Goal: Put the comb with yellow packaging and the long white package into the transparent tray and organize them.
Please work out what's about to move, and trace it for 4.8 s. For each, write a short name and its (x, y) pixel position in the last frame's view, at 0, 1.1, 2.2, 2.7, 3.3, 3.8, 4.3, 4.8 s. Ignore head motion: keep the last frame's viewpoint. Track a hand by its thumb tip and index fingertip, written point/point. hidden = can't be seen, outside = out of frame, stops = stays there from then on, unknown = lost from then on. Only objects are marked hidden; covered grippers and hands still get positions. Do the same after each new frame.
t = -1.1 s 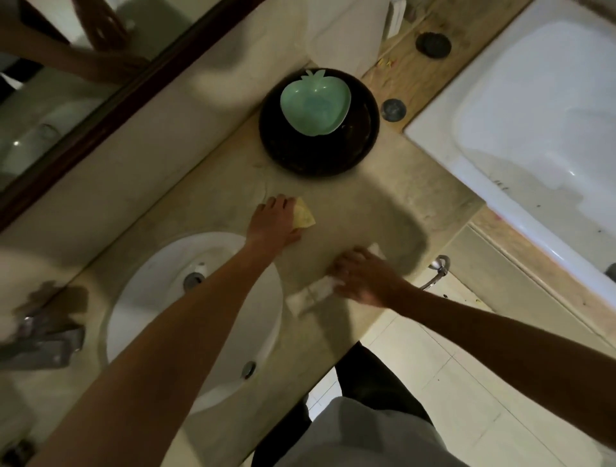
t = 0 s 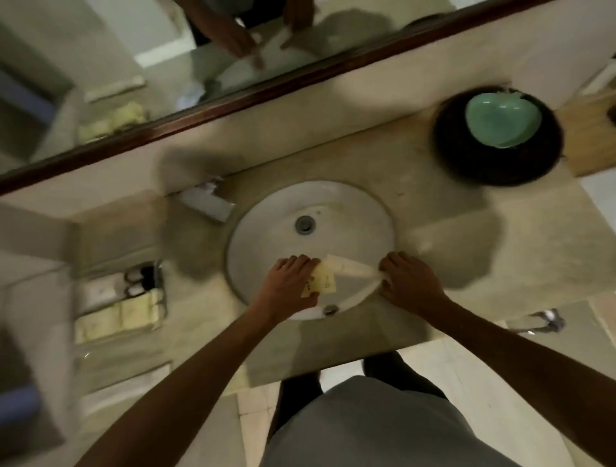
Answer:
comb in yellow packaging: (319, 279) (30, 350) (18, 348) stops
long white package: (358, 270) (141, 303) (103, 310) stops
long white package: (125, 389) (125, 389) (125, 396) (90, 339) (99, 337) (82, 338) stops
transparent tray: (120, 304) (120, 304) (120, 304) (120, 304) (120, 304) (118, 312) (121, 306) (119, 284)
left hand: (316, 299)/(314, 262) (78, 349)/(71, 326) (103, 416)/(104, 402) (77, 349)/(81, 328) (101, 326)/(90, 300) (69, 367)/(49, 342) (74, 362)/(57, 331) (76, 338)/(56, 305)
right hand: (386, 290)/(387, 275) (153, 317)/(151, 303) (144, 389)/(146, 372) (104, 331)/(114, 301) (108, 328)/(121, 292) (130, 346)/(142, 288) (130, 336)/(143, 282) (135, 315)/(139, 268)

